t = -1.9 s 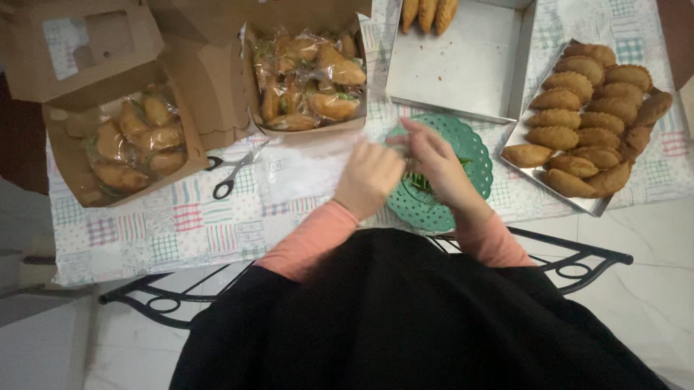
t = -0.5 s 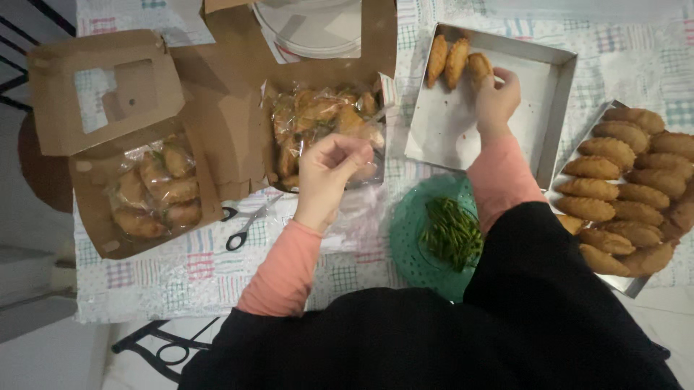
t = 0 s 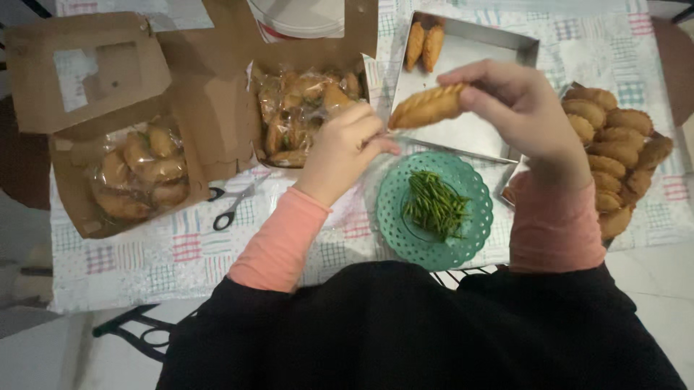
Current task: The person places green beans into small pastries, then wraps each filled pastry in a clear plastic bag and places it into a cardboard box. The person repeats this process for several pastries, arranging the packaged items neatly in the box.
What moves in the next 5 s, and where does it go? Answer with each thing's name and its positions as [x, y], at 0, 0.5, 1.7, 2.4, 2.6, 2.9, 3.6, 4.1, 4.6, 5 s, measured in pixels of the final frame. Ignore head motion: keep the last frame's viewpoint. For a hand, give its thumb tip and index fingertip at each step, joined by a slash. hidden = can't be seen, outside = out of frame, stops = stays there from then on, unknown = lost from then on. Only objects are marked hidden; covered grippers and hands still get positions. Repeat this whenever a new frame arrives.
golden fried pastry: [430, 106] [435, 181] [363, 234] [347, 231] [350, 232] [370, 246] [347, 241] [329, 219] [316, 239] [305, 257]
small clear plastic bag: [380, 146] [401, 185] [364, 219] [355, 215] [358, 213] [377, 222] [357, 219] [360, 209] [356, 219] [316, 233]
small green bean: hidden hidden hidden [436, 172] [453, 153] [389, 184] [356, 220] [342, 225] [329, 231] [318, 236]
left hand: [396, 148]/[377, 137] [405, 196]/[395, 175] [356, 205]/[356, 202] [349, 212]/[345, 210] [357, 206]/[357, 206] [381, 216]/[381, 218] [361, 204]/[361, 199] [373, 210]/[363, 200] [372, 224]/[356, 207] [297, 225]/[287, 224]
right hand: [465, 94]/[445, 80] [437, 173]/[431, 146] [436, 195]/[438, 187] [437, 178]/[436, 168] [454, 158]/[452, 145] [412, 177]/[408, 173] [383, 223]/[381, 206] [392, 189]/[385, 191] [368, 210]/[375, 205] [471, 148]/[462, 149]

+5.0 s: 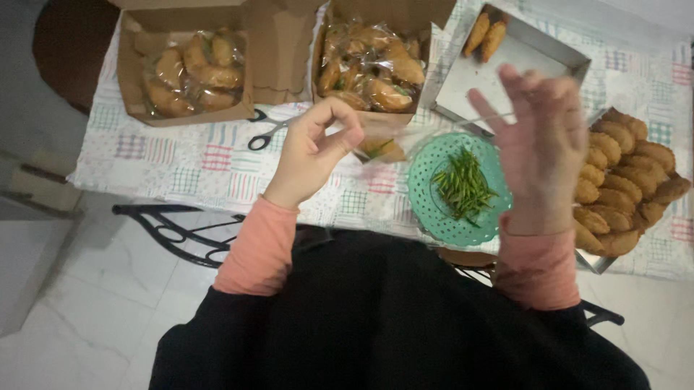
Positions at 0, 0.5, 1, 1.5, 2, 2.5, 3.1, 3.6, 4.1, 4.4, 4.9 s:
golden fried pastry: [380, 148] [294, 185] [193, 217] [195, 263] [224, 277] [250, 273] [203, 52] [219, 50] [235, 49] stops
small clear plastic bag: [380, 145] [303, 169] [194, 209] [195, 251] [223, 269] [245, 262] [204, 51] [219, 47] [234, 42] stops
small clear plastic bag: hidden hidden hidden hidden hidden hidden hidden hidden hidden [365, 153] [414, 164]
small green bean: [381, 148] [327, 184] [243, 216] [233, 263] [260, 279] [268, 263] hidden hidden hidden hidden hidden
left hand: [364, 133]/[356, 129] [302, 157]/[295, 156] [200, 197]/[202, 199] [203, 230]/[209, 233] [240, 254]/[241, 244] [253, 265]/[264, 251] [184, 39]/[183, 44] [277, 94]/[262, 75] [364, 154]/[368, 150] [366, 139]/[368, 140] [416, 166]/[418, 160]
right hand: [547, 99]/[539, 97] [356, 166]/[350, 157] [274, 206]/[275, 202] [255, 243]/[268, 226] [262, 269]/[265, 262] [290, 266]/[304, 272] [374, 243]/[384, 246] [454, 225]/[457, 226] [442, 183]/[443, 182] [453, 182]/[453, 180] [465, 156]/[430, 172]

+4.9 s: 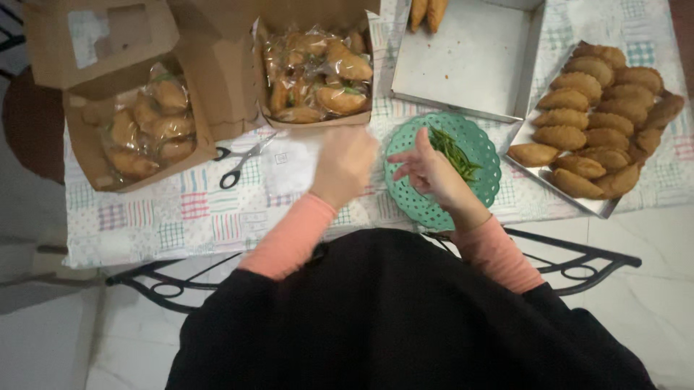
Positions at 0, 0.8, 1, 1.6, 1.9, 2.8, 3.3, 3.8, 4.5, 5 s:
golden fried pastry: [436, 13] [436, 13] [436, 13] [436, 13] [436, 13] [436, 13] [436, 13] [436, 13] outside [454, 2]
small clear plastic bag: [369, 157] [402, 148] [406, 148] [392, 142] [362, 127] [395, 140] [397, 162] [384, 132] [364, 116] [371, 98]
left hand: [371, 159]/[371, 153] [383, 170]/[356, 105] [388, 160]/[384, 131] [376, 171]/[367, 116] [352, 140]/[332, 93] [380, 124]/[366, 79] [375, 122]/[373, 118] [394, 122]/[378, 97] [360, 84]/[353, 82] [358, 81]/[342, 78]
right hand: [421, 132]/[394, 156] [424, 146]/[430, 123] [428, 137]/[435, 122] [416, 127]/[422, 119] [425, 118]/[435, 115] [402, 132]/[396, 121] [406, 125]/[403, 123] [376, 109]/[377, 100] [424, 17]/[445, 6] [472, 9]/[466, 3]

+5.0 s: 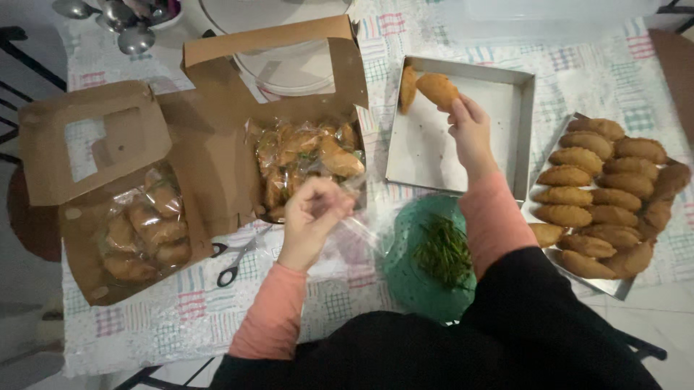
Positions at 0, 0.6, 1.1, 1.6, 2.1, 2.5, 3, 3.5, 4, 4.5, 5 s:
golden fried pastry: [438, 91] [433, 222] hidden hidden hidden hidden [380, 324] [363, 347] [346, 332] [301, 349] [254, 389]
small clear plastic bag: [363, 220] [393, 287] [424, 321] [381, 315] [383, 337] [395, 358] [380, 319] [368, 347] [356, 333] [301, 349] [247, 386]
small green bean: hidden hidden hidden [456, 226] [472, 191] [428, 228] [371, 277] hidden hidden hidden hidden
left hand: [349, 204]/[334, 204] [406, 277]/[389, 258] [423, 301]/[409, 290] [386, 285]/[376, 282] [382, 299]/[371, 301] [395, 329]/[379, 324] [366, 279]/[360, 270] [386, 312]/[361, 296] [375, 302]/[362, 299] [292, 322]/[280, 320] [220, 370]/[210, 371]
right hand: [456, 100]/[450, 93] [459, 205]/[439, 186] [418, 268]/[421, 255] [450, 239]/[461, 234] [483, 215]/[474, 213] [386, 291]/[385, 294] [403, 287]/[414, 281] [384, 305]/[382, 291] [370, 292]/[379, 287] [502, 206]/[483, 216] [284, 324]/[287, 324]

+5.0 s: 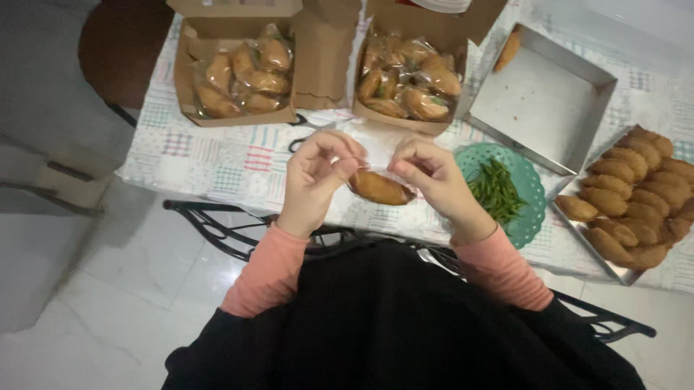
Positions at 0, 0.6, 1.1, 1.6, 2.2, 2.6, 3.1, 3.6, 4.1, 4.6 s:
golden fried pastry: [381, 187] [326, 272] [333, 298] [330, 189] [327, 151] stops
small clear plastic bag: [381, 179] [328, 263] [336, 291] [330, 184] [328, 151] stops
small clear plastic bag: hidden hidden hidden hidden [394, 164] [406, 160] [466, 142] [512, 166] [488, 159] [450, 143]
left hand: [354, 163]/[348, 159] [304, 233]/[300, 228] [324, 279]/[330, 277] [324, 184]/[322, 175] [389, 180]/[392, 148] [390, 182]/[394, 158] [422, 119]/[459, 132] [499, 151]/[508, 141] [499, 163]/[497, 149] [447, 131]/[445, 123]
right hand: [391, 167]/[391, 170] [355, 247]/[375, 224] [350, 287]/[349, 285] [421, 194]/[424, 190] [407, 161]/[410, 155] [416, 149]/[420, 148] [497, 178]/[493, 176] [545, 194]/[548, 172] [506, 163]/[505, 158] [499, 79]/[507, 80]

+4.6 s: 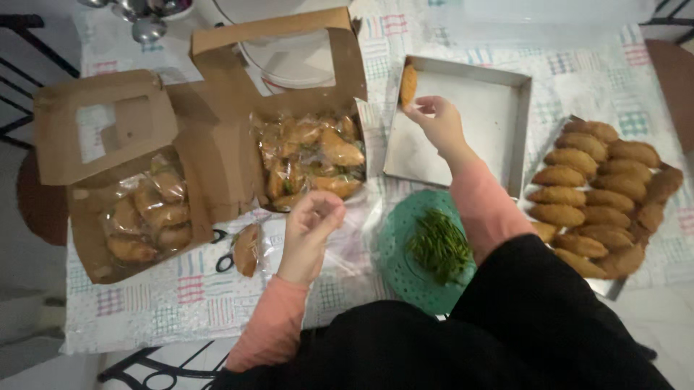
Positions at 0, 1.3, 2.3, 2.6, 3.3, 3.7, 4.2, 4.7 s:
golden fried pastry: [408, 85] [417, 117] [425, 287] [437, 336] [353, 297] [354, 293] [375, 302] [343, 321]
small clear plastic bag: [352, 222] [350, 222] [423, 289] [437, 329] [355, 293] [354, 288] [385, 285] [352, 304]
small green bean: hidden hidden hidden hidden hidden [461, 228] [396, 275] hidden
left hand: [341, 213]/[337, 205] [347, 213]/[343, 209] [419, 314]/[406, 298] [429, 349]/[417, 335] [343, 287]/[342, 286] [342, 287]/[340, 285] [382, 303]/[375, 295] [361, 304]/[350, 298]
right hand: [405, 111]/[418, 104] [437, 108]/[437, 111] [445, 254]/[435, 243] [427, 300]/[445, 281] [447, 236]/[461, 231] [461, 234]/[464, 227] [415, 268]/[409, 269] [336, 295]/[348, 273]

